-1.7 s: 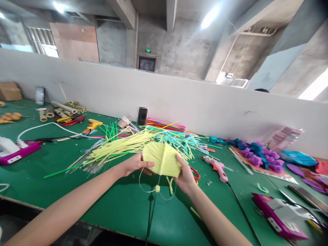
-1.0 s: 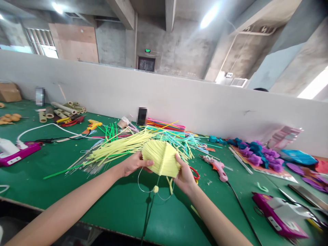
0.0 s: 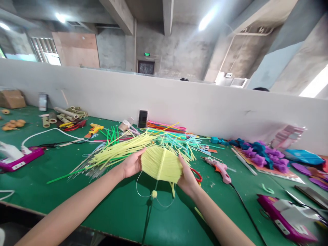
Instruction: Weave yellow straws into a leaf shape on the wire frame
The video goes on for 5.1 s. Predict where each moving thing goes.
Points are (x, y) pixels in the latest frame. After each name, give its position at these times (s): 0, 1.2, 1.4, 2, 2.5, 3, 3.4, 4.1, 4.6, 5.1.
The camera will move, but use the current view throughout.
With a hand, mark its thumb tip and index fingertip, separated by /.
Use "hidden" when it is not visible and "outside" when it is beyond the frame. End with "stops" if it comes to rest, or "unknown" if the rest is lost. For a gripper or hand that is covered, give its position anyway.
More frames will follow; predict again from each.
yellow woven leaf on wire frame: (161, 164) (163, 159) (163, 159) (162, 162) (160, 169) (155, 173) (152, 175) stops
long yellow fuzzy straw: hidden hidden hidden hidden hidden hidden (148, 158) (125, 131) (162, 136) (189, 151)
left hand: (146, 149)/(153, 152) (152, 155)/(156, 160) (151, 153)/(156, 159) (149, 150)/(152, 158) (149, 152)/(145, 167) (139, 153)/(140, 152) (139, 154)/(139, 154) (139, 139)/(148, 137) (167, 143)/(178, 147) (160, 158)/(152, 163)
right hand: (178, 156)/(168, 158) (173, 159)/(173, 156) (174, 159)/(173, 156) (175, 160)/(176, 156) (173, 161)/(173, 161) (168, 168)/(167, 162) (167, 168)/(165, 162) (162, 170)/(159, 166) (165, 159)/(163, 159) (187, 152)/(184, 152)

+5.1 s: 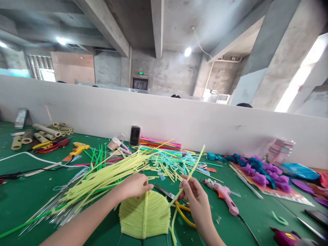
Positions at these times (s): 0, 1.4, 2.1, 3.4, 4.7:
yellow woven leaf on wire frame: (145, 214) (144, 184) (147, 189) (153, 188) (152, 187)
long yellow fuzzy straw: (188, 178) (190, 180) (187, 193) (181, 205) (182, 206)
left hand: (153, 187)/(144, 194) (141, 172)/(144, 170) (146, 171)/(150, 171) (144, 195)/(144, 195) (145, 207)/(147, 205)
right hand: (185, 180)/(181, 178) (189, 183)/(186, 178) (179, 191)/(177, 192) (175, 204)/(174, 203) (169, 208)/(165, 211)

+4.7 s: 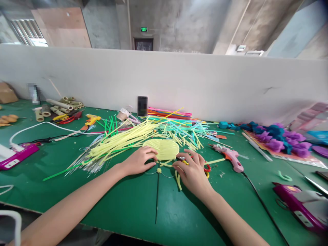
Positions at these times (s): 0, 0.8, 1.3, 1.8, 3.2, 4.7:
long yellow fuzzy straw: (190, 164) (185, 158) (183, 160) (181, 161) (177, 160) (175, 168)
left hand: (156, 163)/(157, 162) (154, 160)/(154, 162) (155, 160)/(154, 161) (155, 160)/(154, 161) (154, 160)/(154, 162) (146, 157)/(147, 160)
right hand: (177, 165)/(174, 167) (183, 166)/(179, 165) (173, 170)/(169, 165) (164, 173)/(162, 166) (184, 170)/(178, 167) (175, 169)/(172, 168)

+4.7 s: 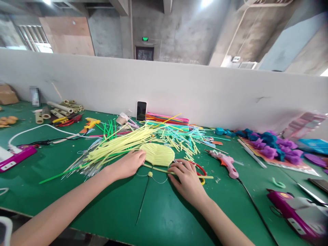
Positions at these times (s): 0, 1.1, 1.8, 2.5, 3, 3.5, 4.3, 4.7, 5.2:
yellow woven leaf on wire frame: (157, 154) (154, 153) (156, 155) (157, 153) (159, 153) (160, 152) (159, 153) (162, 151) (160, 144)
long yellow fuzzy straw: (172, 173) (165, 171) (159, 166) (157, 163) (155, 163) (156, 163) (158, 164) (164, 161) (162, 148)
left hand: (143, 161)/(145, 164) (142, 152)/(141, 156) (151, 156)/(150, 159) (156, 157)/(157, 159) (158, 157)/(155, 154) (159, 159)/(159, 158) (154, 155)/(153, 155) (152, 154)/(151, 154) (144, 144)/(142, 145)
right hand: (171, 174)/(168, 173) (172, 170)/(171, 170) (166, 156)/(163, 156) (163, 157)/(162, 155) (161, 162)/(156, 159) (159, 159)/(158, 162) (172, 151)/(170, 155) (181, 147)/(180, 151) (186, 146)/(187, 153)

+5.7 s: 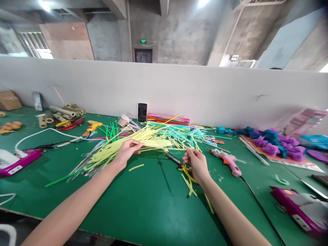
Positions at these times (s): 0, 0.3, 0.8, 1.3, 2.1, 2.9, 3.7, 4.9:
yellow woven leaf on wire frame: (156, 143) (155, 146) (156, 147) (158, 151) (159, 151) (158, 150) (154, 157) (149, 152)
long yellow fuzzy straw: (163, 148) (163, 157) (162, 160) (163, 163) (162, 163) (161, 162) (163, 172) (163, 161)
left hand: (144, 144)/(141, 145) (146, 147)/(143, 148) (159, 162)/(159, 160) (161, 165)/(160, 166) (157, 162)/(153, 147) (140, 140)/(141, 140) (151, 150)/(153, 150) (147, 145)/(149, 146)
right hand: (187, 147)/(187, 153) (182, 148)/(182, 152) (169, 157)/(169, 159) (169, 159)/(169, 159) (173, 154)/(175, 156) (180, 150)/(181, 151) (188, 148)/(194, 141) (184, 153)/(179, 149)

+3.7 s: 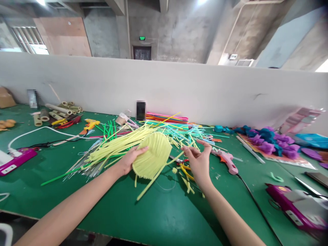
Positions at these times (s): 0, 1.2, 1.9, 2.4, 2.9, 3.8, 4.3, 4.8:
yellow woven leaf on wire frame: (152, 155) (147, 151) (149, 152) (151, 155) (148, 149) (147, 150) (145, 145) (143, 142)
long yellow fuzzy straw: (161, 170) (161, 160) (162, 162) (162, 168) (160, 160) (163, 154) (160, 150) (158, 148)
left hand: (149, 148)/(151, 148) (145, 143)/(147, 145) (146, 144)/(148, 146) (147, 147)/(150, 148) (144, 143)/(148, 142) (144, 143)/(147, 144) (140, 141)/(145, 143) (138, 139)/(142, 139)
right hand: (186, 146)/(192, 140) (182, 152)/(177, 147) (181, 155)/(172, 146) (180, 155)/(177, 141) (159, 174)/(153, 165) (168, 164)/(163, 159) (163, 168)/(158, 161) (163, 166)/(158, 157)

